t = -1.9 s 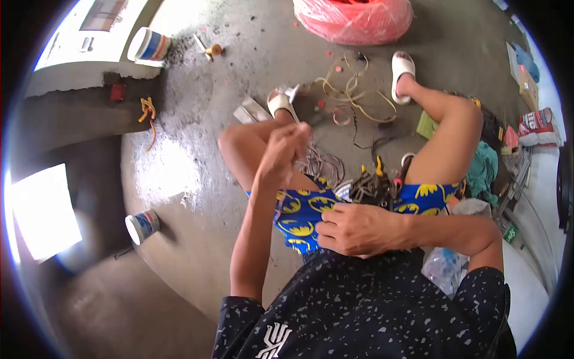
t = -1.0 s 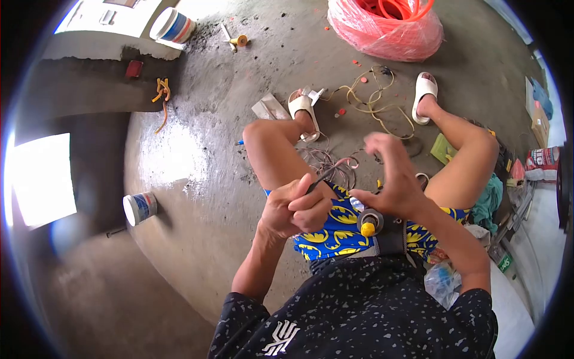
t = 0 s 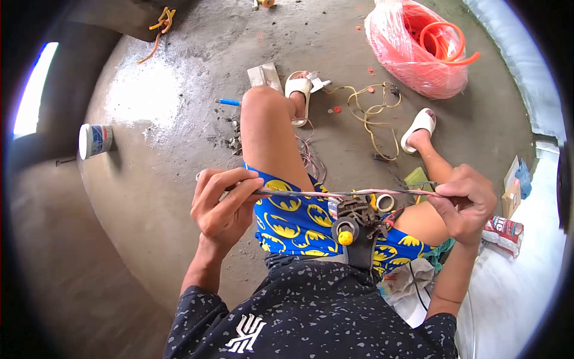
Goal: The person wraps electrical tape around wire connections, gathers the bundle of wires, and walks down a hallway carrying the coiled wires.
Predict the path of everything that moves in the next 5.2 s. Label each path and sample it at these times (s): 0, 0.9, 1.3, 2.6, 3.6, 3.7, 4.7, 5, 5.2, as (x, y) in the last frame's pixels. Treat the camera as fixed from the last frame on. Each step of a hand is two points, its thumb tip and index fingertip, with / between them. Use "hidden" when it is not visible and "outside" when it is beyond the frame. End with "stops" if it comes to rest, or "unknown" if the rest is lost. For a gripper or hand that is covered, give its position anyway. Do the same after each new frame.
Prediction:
pink and gray twisted wire spliced to a black cord: (350, 193) (355, 205) (355, 205) (408, 229) (381, 207) (389, 203) (383, 209) (383, 207) (394, 218)
left hand: (267, 190)/(261, 178) (261, 196)/(253, 187) (259, 195)/(251, 188) (396, 237)/(386, 230) (321, 202)/(308, 189) (308, 194)/(296, 183) (279, 187)/(272, 179) (276, 183)/(271, 175) (330, 226)/(337, 192)
right hand: (429, 196)/(442, 191) (433, 211)/(447, 207) (431, 217)/(452, 216) (407, 223)/(414, 212) (437, 214)/(438, 201) (439, 211)/(440, 200) (443, 222)/(453, 210) (446, 214)/(455, 213) (443, 218)/(451, 222)

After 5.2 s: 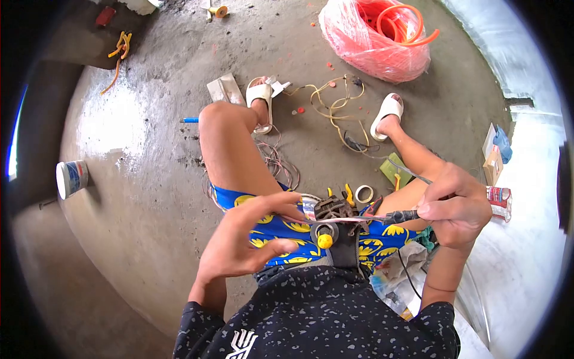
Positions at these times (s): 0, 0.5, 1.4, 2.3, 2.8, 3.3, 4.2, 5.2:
pink and gray twisted wire spliced to a black cord: (363, 219) (383, 230) (330, 185) (329, 181) (313, 186) (318, 184) (314, 190) (320, 187)
black electrical tape roll: (324, 232) (324, 232) (324, 232) (324, 232) (324, 232) (328, 249) (325, 212) (325, 205)
left hand: (298, 237)/(300, 201) (348, 239)/(357, 229) (272, 183)/(270, 184) (266, 180)/(260, 208) (298, 192)/(302, 210) (308, 193)/(314, 199) (307, 202)/(304, 186) (309, 202)/(311, 190)
right hand: (418, 209)/(426, 213) (422, 225)/(433, 223) (418, 197)/(421, 182) (431, 182)/(423, 197) (373, 209)/(374, 189) (337, 262)/(325, 240) (332, 221)/(328, 220) (334, 214)/(323, 207)

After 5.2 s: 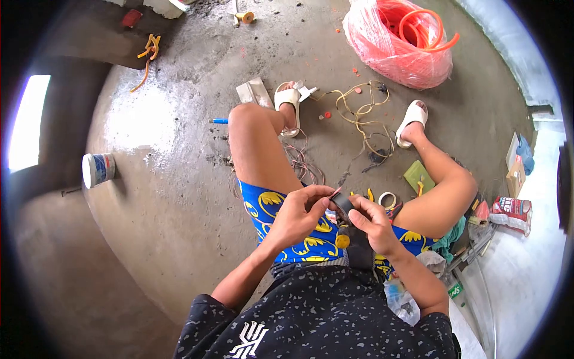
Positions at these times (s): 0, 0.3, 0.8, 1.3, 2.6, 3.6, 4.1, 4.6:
pink and gray twisted wire spliced to a black cord: (339, 188) (340, 188) (344, 184) (317, 177) (340, 206) (340, 184) (340, 178) (337, 192)
black electrical tape roll: (343, 205) (342, 203) (346, 208) (360, 210) (345, 180) (338, 200) (331, 168) (342, 200)
left hand: (327, 201)/(331, 190) (329, 199)/(329, 185) (328, 199)/(335, 186) (308, 183)/(310, 164) (330, 209)/(335, 204) (321, 196)/(327, 187) (325, 192)/(321, 193) (321, 199)/(315, 203)
right hand: (351, 213)/(340, 207) (346, 211)/(338, 201) (351, 207)/(343, 208) (374, 197)/(358, 208) (352, 182)/(344, 178) (336, 216)/(326, 194) (369, 188)/(348, 201) (328, 217)/(327, 183)

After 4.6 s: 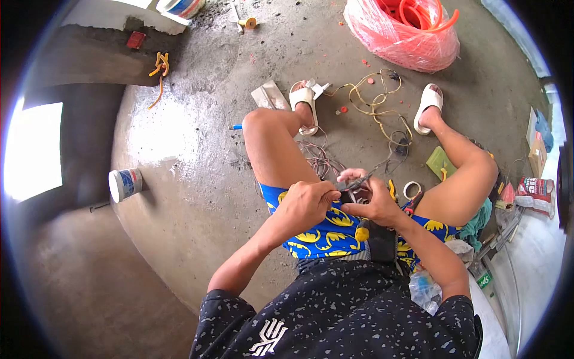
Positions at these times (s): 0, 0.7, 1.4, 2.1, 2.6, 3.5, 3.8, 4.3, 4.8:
pink and gray twisted wire spliced to a black cord: (350, 186) (347, 183) (350, 181) (351, 186) (345, 172) (355, 173) (366, 174) (347, 170) (357, 164)
black electrical tape roll: (356, 194) (336, 171) (351, 195) (343, 164) (349, 188) (360, 156) (357, 153) (355, 187) (360, 183)
left hand: (335, 194)/(330, 198) (335, 185)/(328, 196) (335, 185)/(334, 181) (340, 183)/(334, 186) (340, 178)/(341, 167) (347, 178)/(348, 171) (351, 171)/(344, 181) (341, 163)/(336, 174) (345, 166)/(350, 160)
right hand: (344, 211)/(341, 178) (344, 214)/(350, 212) (346, 219)/(338, 184) (348, 215)/(346, 198) (346, 194)/(345, 179) (373, 185)/(362, 175) (362, 187)/(367, 158) (351, 202)/(345, 176) (359, 183)/(350, 180)

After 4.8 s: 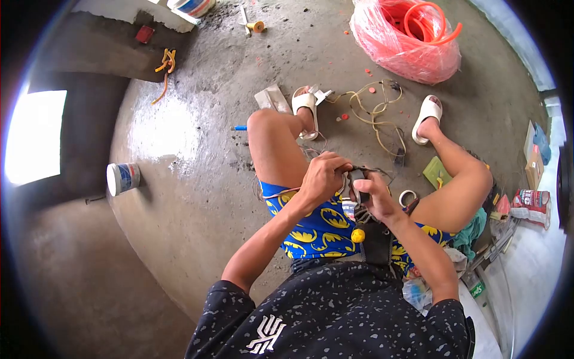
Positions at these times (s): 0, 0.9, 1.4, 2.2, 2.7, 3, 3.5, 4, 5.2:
pink and gray twisted wire spliced to a black cord: (356, 168) (353, 171) (348, 166) (355, 157) (359, 152) (346, 162) (364, 198) (357, 179) (368, 188)
black electrical tape roll: (358, 185) (353, 182) (334, 153) (350, 169) (350, 161) (348, 266) (358, 228) stops
left hand: (344, 169)/(350, 164) (342, 178)/(338, 183) (336, 176)/(336, 172) (342, 163)/(343, 160) (350, 155)/(352, 152) (351, 150)/(349, 158) (353, 196)/(340, 219) (274, 188)/(273, 210) (282, 210)/(281, 189)
right hand: (357, 186)/(348, 183) (345, 195)/(347, 170) (345, 200)/(349, 169) (341, 185)/(344, 160) (345, 174)/(357, 167) (350, 278)/(356, 255) (376, 218)/(389, 181) (434, 171)/(433, 169) (447, 188)/(449, 185)

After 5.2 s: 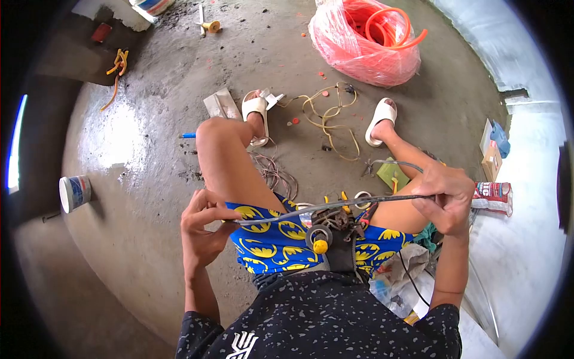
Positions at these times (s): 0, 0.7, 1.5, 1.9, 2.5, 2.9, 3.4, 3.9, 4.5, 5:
pink and gray twisted wire spliced to a black cord: (334, 205) (286, 146) (378, 195) (377, 205) (288, 149) (243, 181) (128, 249) (316, 186) (294, 215) (325, 190)
left hand: (239, 230)/(237, 209) (157, 139)/(169, 151) (367, 203)/(363, 199) (356, 217)/(358, 213) (216, 145)/(227, 142) (116, 209)/(128, 196) (77, 274)/(81, 266) (302, 219)/(291, 189) (262, 234)/(260, 211) (246, 201)/(244, 192)
right hand: (417, 200)/(420, 197) (386, 184)/(386, 178) (391, 183)/(404, 158) (386, 170)/(390, 173) (401, 184)/(401, 183) (368, 165)/(377, 156) (371, 131)/(372, 129) (368, 196)/(343, 129) (349, 180)/(343, 192) (397, 126)/(395, 131)

